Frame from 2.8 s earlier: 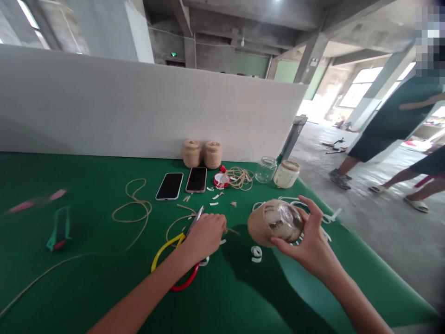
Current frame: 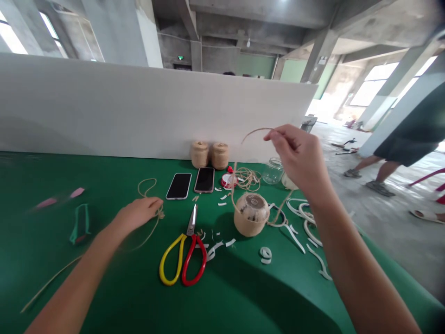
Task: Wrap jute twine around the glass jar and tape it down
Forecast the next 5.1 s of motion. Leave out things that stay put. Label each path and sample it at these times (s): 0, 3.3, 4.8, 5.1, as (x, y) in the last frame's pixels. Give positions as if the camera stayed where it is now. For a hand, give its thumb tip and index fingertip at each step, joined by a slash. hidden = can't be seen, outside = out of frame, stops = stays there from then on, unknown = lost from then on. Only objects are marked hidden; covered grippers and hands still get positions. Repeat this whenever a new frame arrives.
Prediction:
long jute twine strand: (144, 241) (233, 237) (203, 228) (216, 224)
short jute twine strand: (289, 190) (310, 193) stops
small frayed twine scrap: (160, 213) (113, 261) stops
left hand: (161, 202)/(159, 206) (150, 196)/(151, 193) (251, 220)/(251, 225) (253, 209)/(253, 212)
right hand: (276, 135)/(265, 140) (303, 232)/(301, 238) (266, 226)/(260, 220) (269, 206)/(263, 205)

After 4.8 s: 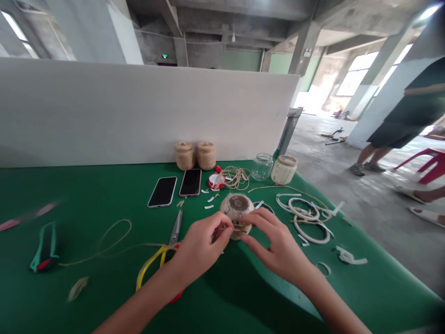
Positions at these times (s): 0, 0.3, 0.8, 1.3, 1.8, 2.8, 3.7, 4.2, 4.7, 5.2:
long jute twine strand: (167, 246) (184, 239) (186, 236) (186, 234) (189, 265) (182, 289) (180, 286) (178, 289) (177, 292) (174, 292)
left hand: (231, 227)/(231, 232) (235, 213)/(235, 216) (235, 213)/(235, 216) (233, 212)/(235, 214) (233, 212)/(232, 215) (224, 207)/(229, 202) (223, 209)/(229, 207) (225, 207)/(229, 205) (226, 208)/(229, 203) (222, 211)/(227, 203)
right hand: (247, 232)/(241, 225) (252, 208)/(245, 208) (248, 209)/(244, 212) (245, 209)/(244, 214) (246, 209)/(243, 211) (236, 226)/(253, 191) (246, 231)/(237, 209) (244, 224)/(236, 215) (232, 233)/(259, 194) (240, 232)/(250, 194)

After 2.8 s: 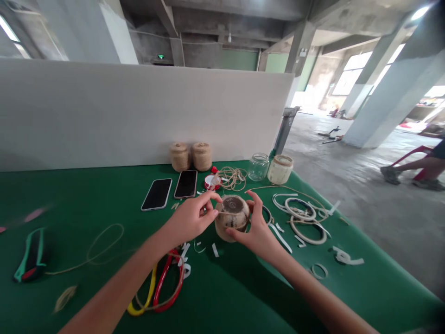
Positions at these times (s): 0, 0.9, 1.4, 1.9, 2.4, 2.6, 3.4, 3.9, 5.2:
right hand: (231, 230)/(248, 193) (240, 234)/(230, 212) (238, 227)/(229, 218) (226, 237)/(253, 196) (235, 235)/(245, 195) (227, 238)/(248, 194) (233, 236)/(227, 206) (239, 228)/(227, 207) (228, 236)/(242, 193)

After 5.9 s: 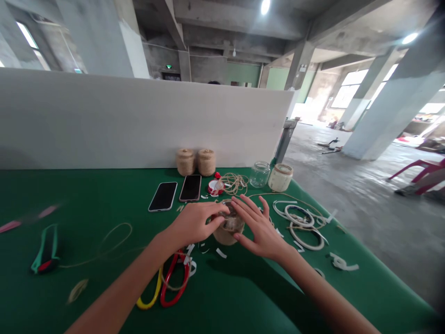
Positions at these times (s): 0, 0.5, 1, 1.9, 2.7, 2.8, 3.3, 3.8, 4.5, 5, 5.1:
left hand: (222, 218)/(231, 214) (220, 218)/(228, 212) (220, 216)/(227, 210) (217, 220)/(221, 206) (220, 219)/(229, 216) stops
right hand: (236, 234)/(232, 203) (238, 234)/(232, 208) (234, 234)/(232, 207) (230, 234)/(246, 194) (238, 236)/(247, 197) (237, 236)/(241, 199) (233, 239)/(233, 206) (240, 234)/(239, 202) (238, 234)/(232, 208) (234, 236)/(230, 209) (235, 236)/(232, 205)

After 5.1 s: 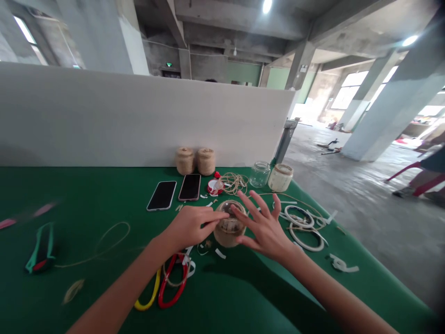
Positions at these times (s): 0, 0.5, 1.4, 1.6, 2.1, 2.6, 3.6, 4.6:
long jute twine strand: (174, 285) (174, 285) (177, 286) (177, 284) (175, 286) (177, 289) (179, 288) (183, 273)
left hand: (217, 221)/(229, 215) (217, 221)/(227, 206) (213, 217)/(221, 204) (212, 216)/(220, 203) (211, 218)/(220, 205) (210, 218)/(224, 208) (215, 218)/(226, 214) (216, 209)/(224, 205)
right hand: (235, 237)/(232, 205) (228, 236)/(253, 197) (232, 242)/(231, 207) (230, 238)/(230, 209) (234, 231)/(234, 202) (230, 233)/(251, 196) (238, 228)/(230, 218) (228, 231)/(229, 201)

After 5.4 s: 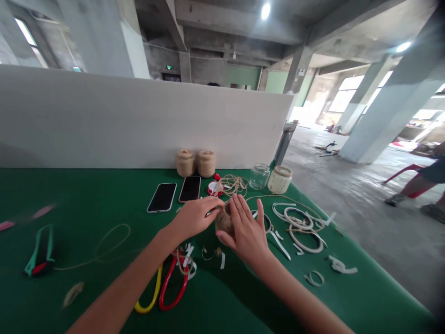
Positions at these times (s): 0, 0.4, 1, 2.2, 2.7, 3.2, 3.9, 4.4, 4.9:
long jute twine strand: (184, 269) (184, 273) (182, 276) (183, 269) (184, 266) (186, 253) (191, 244) (194, 241) (194, 242)
left hand: (217, 209)/(224, 208) (218, 210)/(224, 208) (217, 217)/(223, 215) (218, 218)/(223, 216) (218, 219)/(224, 213) (211, 218)/(216, 212) (212, 213)/(213, 214) (214, 210)/(215, 210) (214, 210)/(212, 215)
right hand: (219, 230)/(229, 198) (227, 234)/(256, 196) (235, 241)/(247, 196) (215, 241)/(226, 203) (225, 238)/(251, 200) (235, 238)/(247, 199) (233, 241)/(247, 201) (231, 239)/(248, 196) (229, 246)/(248, 198)

